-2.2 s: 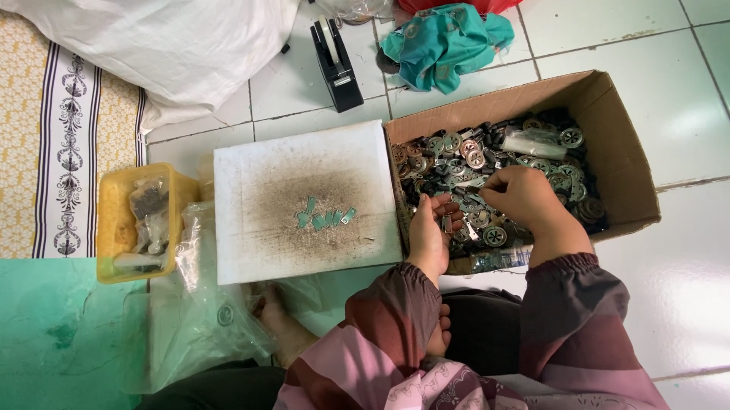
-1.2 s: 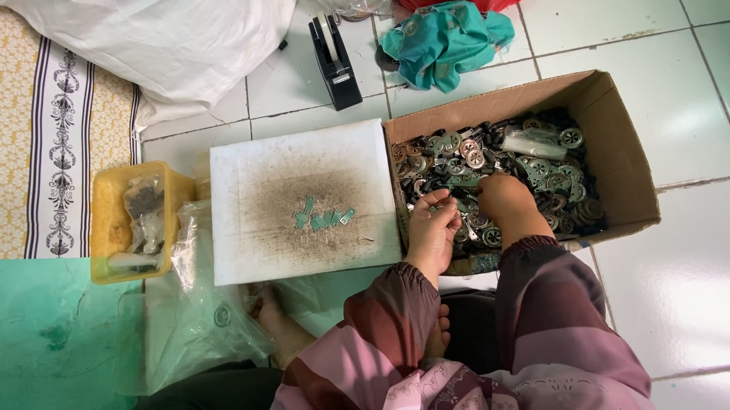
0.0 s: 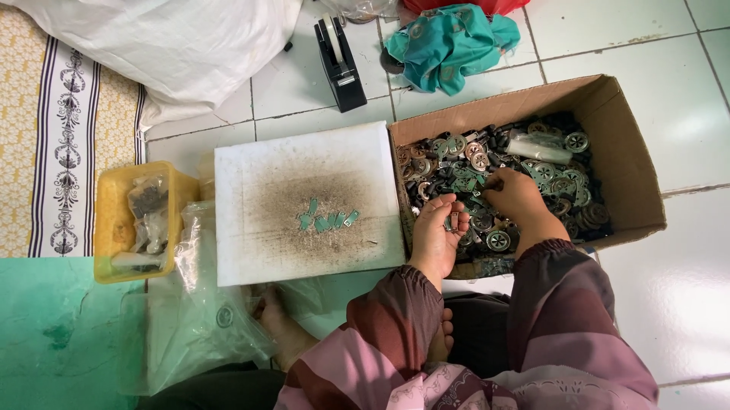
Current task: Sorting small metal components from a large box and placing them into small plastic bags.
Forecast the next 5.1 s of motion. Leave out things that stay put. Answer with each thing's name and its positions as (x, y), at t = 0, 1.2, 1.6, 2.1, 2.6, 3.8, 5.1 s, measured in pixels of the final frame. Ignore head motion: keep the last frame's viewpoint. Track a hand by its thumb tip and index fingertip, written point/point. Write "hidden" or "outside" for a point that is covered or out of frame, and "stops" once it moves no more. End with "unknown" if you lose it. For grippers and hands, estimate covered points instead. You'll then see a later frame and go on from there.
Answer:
handful of small green and silver metal pieces: (449, 221) (448, 221) (447, 221) (448, 219) (454, 218) (350, 194) (348, 200)
left hand: (449, 203)/(452, 196) (425, 198)/(454, 201) (426, 198)/(454, 201) (427, 198)/(455, 199) (428, 196)/(457, 195) (317, 182)/(338, 171) (167, 262)/(176, 255)
right hand: (488, 194)/(489, 187) (477, 195)/(477, 183) (487, 188)/(482, 181) (505, 180)/(500, 175) (503, 170)/(500, 166) (382, 199)/(364, 183) (274, 307)/(290, 281)

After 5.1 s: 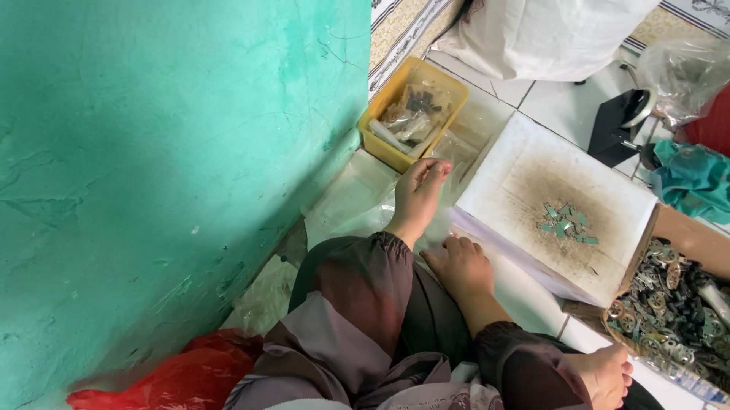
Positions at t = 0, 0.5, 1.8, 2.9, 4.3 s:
small clear plastic bag: (433, 228) (437, 232) (519, 278) (465, 286) (656, 373)
left hand: (441, 166)/(450, 167) (429, 166)/(434, 167) (450, 220)/(452, 221) (475, 245)/(476, 245) (622, 344)/(624, 342)
right hand: (427, 255)/(449, 247) (457, 270)/(457, 267) (598, 311)/(628, 295) (472, 273)/(470, 259) (698, 344)/(697, 339)

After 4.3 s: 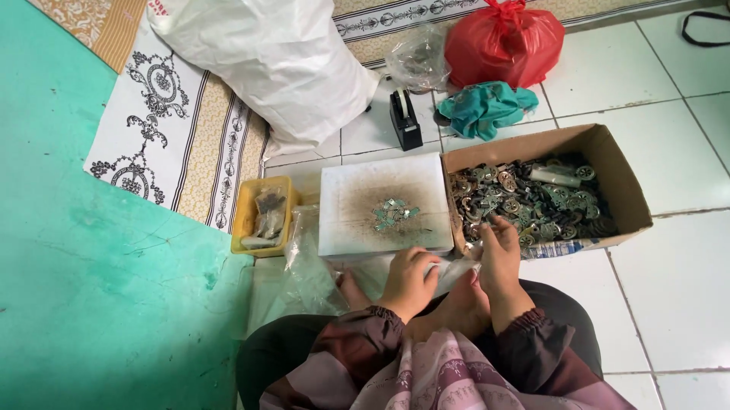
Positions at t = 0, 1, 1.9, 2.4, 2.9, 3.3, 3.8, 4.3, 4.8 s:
small clear plastic bag: (454, 271) (434, 281) (398, 277) (368, 276) (365, 277) (377, 272) (376, 295) (360, 286) (368, 284)
left hand: (434, 265)/(437, 262) (466, 302)/(462, 302) (432, 304)/(436, 292) (333, 255)/(336, 251) (349, 267)/(347, 260) (374, 278)/(368, 278) (366, 307)/(371, 304) (351, 287)/(349, 285) (356, 289)/(364, 281)
right hand: (485, 223)/(490, 217) (424, 261)/(421, 250) (445, 255)/(448, 223) (409, 328)/(399, 328) (396, 290)/(388, 276) (387, 272)/(384, 269) (387, 305)/(384, 299) (374, 322)/(374, 317) (390, 231)/(394, 212)

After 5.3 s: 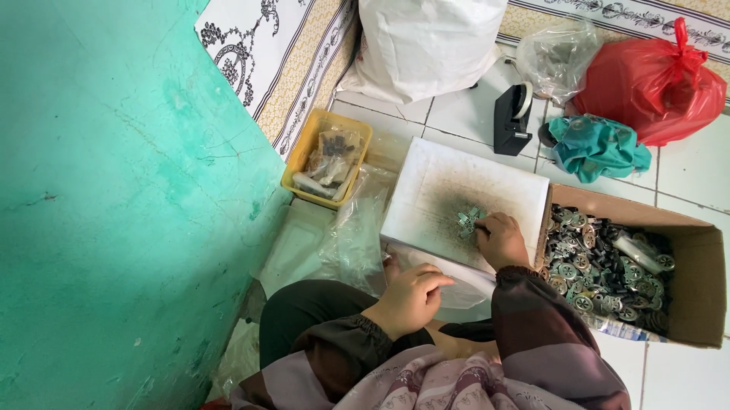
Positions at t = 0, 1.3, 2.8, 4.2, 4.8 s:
small clear plastic bag: (454, 287) (483, 283) (443, 301) (481, 283) (457, 269)
left hand: (435, 287)/(453, 284) (456, 280)/(477, 267) (418, 303)/(439, 289) (458, 275)/(479, 262) (429, 265)/(455, 249)
right hand: (478, 232)/(477, 224) (508, 257)/(511, 246) (476, 231)/(470, 216) (507, 268)/(506, 260) (479, 230)/(479, 218)

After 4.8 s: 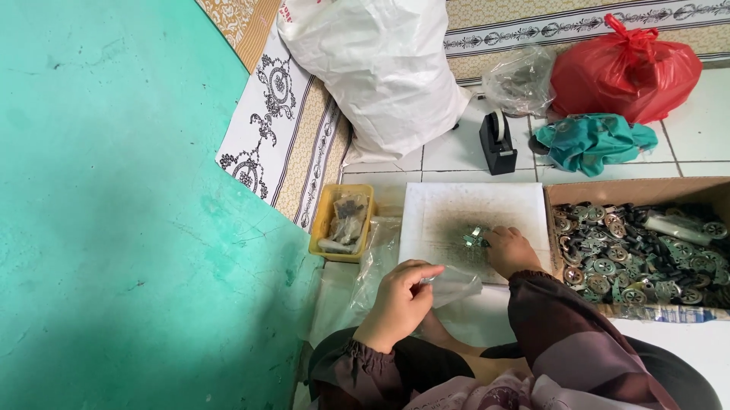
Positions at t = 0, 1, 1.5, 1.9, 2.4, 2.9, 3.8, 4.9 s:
small clear plastic bag: (452, 286) (478, 264) (477, 268) (476, 268) (470, 262) (475, 284) (475, 279) (452, 274)
left hand: (427, 289)/(444, 269) (456, 260)/(472, 238) (460, 258)/(473, 239) (462, 257)/(471, 240) (445, 265)/(460, 242) (449, 288)/(464, 265) (456, 270)/(467, 254) (426, 273)/(439, 251)
right hand: (490, 248)/(487, 237) (499, 247)/(493, 246) (499, 254)/(495, 245) (490, 252)/(483, 241) (516, 235)/(513, 225) (498, 251)/(494, 238) (490, 254)/(476, 240) (490, 270)/(488, 268)

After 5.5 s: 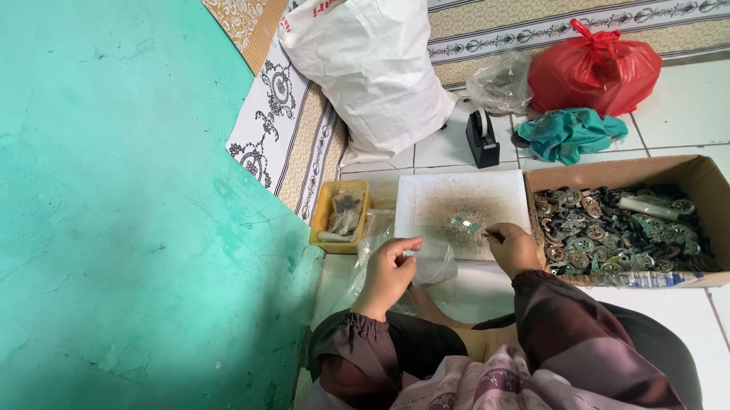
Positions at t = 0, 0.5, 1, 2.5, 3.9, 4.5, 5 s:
small clear plastic bag: (433, 262) (443, 269) (429, 230) (442, 262) (420, 259) (428, 269) (443, 270)
handful of small green and silver metal pieces: (464, 224) (464, 224) (464, 224) (464, 224) (417, 268) hidden hidden
left hand: (413, 261)/(422, 241) (424, 260)/(434, 243) (412, 238)/(422, 214) (424, 255)/(434, 237) (403, 263)/(411, 243) (411, 271)/(423, 252) (425, 264)/(437, 249)
right hand: (488, 239)/(488, 230) (440, 248)/(435, 239) (470, 234)/(468, 229) (447, 233)/(439, 234) (464, 250)/(458, 243) (482, 236)/(477, 232) (451, 253)/(438, 246)

